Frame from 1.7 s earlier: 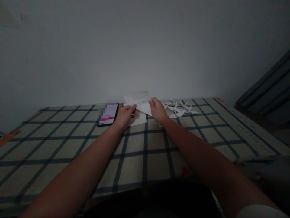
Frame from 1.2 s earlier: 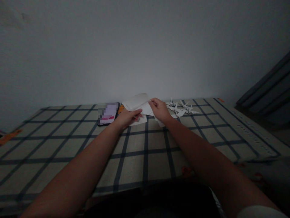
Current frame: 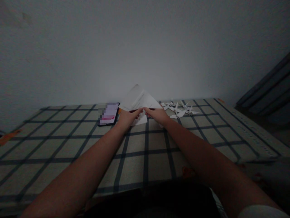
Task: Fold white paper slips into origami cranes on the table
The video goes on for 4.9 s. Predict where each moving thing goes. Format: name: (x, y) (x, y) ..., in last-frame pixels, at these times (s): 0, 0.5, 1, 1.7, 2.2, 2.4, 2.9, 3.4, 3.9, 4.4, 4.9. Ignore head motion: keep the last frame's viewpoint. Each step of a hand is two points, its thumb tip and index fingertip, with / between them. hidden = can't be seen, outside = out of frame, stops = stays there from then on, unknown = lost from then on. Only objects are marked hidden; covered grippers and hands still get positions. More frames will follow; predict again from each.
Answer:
white printed paper slip: (138, 99) (138, 99) (129, 95) (138, 98) (142, 98) (144, 97) (137, 97) (139, 101) (143, 102) stops
left hand: (144, 109)/(140, 110) (141, 108)/(137, 107) (136, 105)/(132, 105) (143, 108)/(140, 109) (138, 107)/(135, 111) (132, 104)/(132, 106) (139, 103)/(137, 106) (139, 106)/(138, 102) (140, 107)/(138, 99) (137, 104)/(137, 108) (142, 110)/(142, 106)
right hand: (144, 108)/(146, 114) (145, 108)/(147, 112) (153, 101)/(152, 103) (143, 106)/(145, 115) (145, 106)/(145, 111) (146, 104)/(147, 110) (143, 106)/(146, 115) unknown

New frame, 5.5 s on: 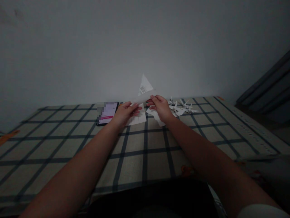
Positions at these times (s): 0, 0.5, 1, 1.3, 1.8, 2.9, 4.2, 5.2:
white printed paper slip: (145, 93) (143, 97) (142, 98) (139, 101) (137, 109) (138, 110) (131, 103) (127, 100)
left hand: (139, 104)/(139, 106) (137, 104)/(136, 106) (141, 108)/(141, 106) (142, 109)/(141, 109) (144, 113)/(142, 109) (145, 115)/(144, 108) (141, 108)/(138, 106) (135, 102)/(134, 102)
right hand: (150, 95)/(149, 99) (152, 94)/(152, 96) (147, 98)/(150, 94) (145, 101)/(146, 104) (142, 105)/(144, 107) (144, 102)/(146, 107) (141, 108)/(142, 110) (140, 111)/(140, 114)

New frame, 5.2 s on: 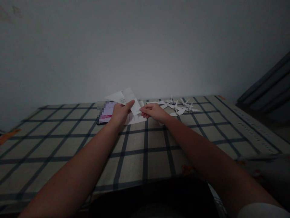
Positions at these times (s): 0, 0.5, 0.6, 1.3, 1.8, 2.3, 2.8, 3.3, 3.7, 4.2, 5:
white printed paper slip: (127, 99) (129, 99) (129, 99) (129, 100) (128, 100) (128, 100) (128, 101) (129, 101) (136, 98) (138, 109) (137, 104)
left hand: (135, 101)/(134, 101) (137, 102)/(136, 104) (138, 103)/(137, 104) (140, 104)/(137, 103) (140, 106)/(136, 103) (140, 105)/(137, 103) (139, 104)/(136, 102) (132, 99)/(132, 99) (134, 102)/(133, 102) (135, 101)/(135, 102) (134, 102)/(129, 97)
right hand: (140, 110)/(140, 113) (139, 111)/(141, 114) (139, 112)/(143, 114) (138, 113)/(144, 117) (137, 114)/(143, 118) (137, 114)/(144, 116) (137, 113)/(144, 117) (138, 111)/(140, 114) (148, 97)/(149, 101) (144, 103)/(145, 104) (151, 98)/(148, 96)

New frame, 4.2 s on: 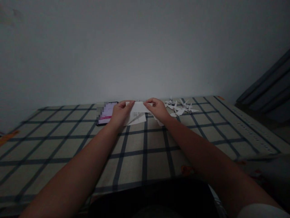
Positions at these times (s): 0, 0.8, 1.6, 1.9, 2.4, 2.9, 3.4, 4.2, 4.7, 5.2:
white printed paper slip: (138, 110) (137, 105) (142, 105) (142, 106) (142, 110) (141, 113) (142, 114) (144, 116) (146, 120) (146, 125)
left hand: (135, 102)/(134, 103) (133, 103)/(129, 98) (139, 112)/(142, 110) (144, 113)/(142, 104) (141, 108)/(141, 103) (144, 112)/(143, 103) (144, 115)/(143, 102) (142, 116)/(142, 103) (141, 110)/(142, 103) (143, 111)/(144, 110)
right hand: (143, 104)/(145, 105) (150, 99)/(148, 97) (147, 99)/(145, 103) (146, 102)/(145, 105) (145, 101)/(144, 103) (144, 102)/(143, 105) (143, 103)/(143, 106) (144, 105)/(145, 105) (144, 107)/(143, 109) (140, 112)/(139, 112)

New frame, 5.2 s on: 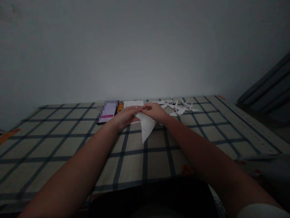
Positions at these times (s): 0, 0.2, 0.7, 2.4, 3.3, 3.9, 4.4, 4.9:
white printed paper slip: (146, 124) (145, 121) (144, 124) (127, 108) (143, 116) (143, 106) (142, 110) (140, 115)
left hand: (143, 110)/(144, 109) (141, 109)/(141, 110) (144, 110)/(141, 110) (119, 97)/(118, 100) (133, 103)/(132, 103) (135, 102)/(135, 106) (142, 106)/(139, 106) (141, 110)/(140, 110)
right hand: (140, 111)/(140, 111) (142, 107)/(142, 109) (143, 110)/(144, 110) (150, 104)/(150, 106) (141, 109)/(143, 111) (146, 99)/(149, 103) (142, 102)/(147, 106) (147, 99)/(143, 101)

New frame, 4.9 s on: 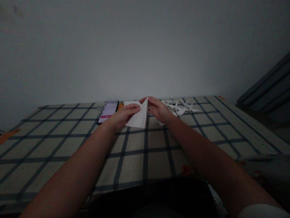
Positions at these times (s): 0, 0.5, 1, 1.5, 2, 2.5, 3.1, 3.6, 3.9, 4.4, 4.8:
white printed paper slip: (140, 115) (142, 123) (142, 125) (142, 127) (141, 126) (140, 124) (137, 122) (138, 122) (138, 122) (140, 122) (140, 121)
right hand: (147, 99)/(143, 101) (142, 106)/(142, 104) (143, 108)/(143, 109) (142, 109)/(142, 110) stops

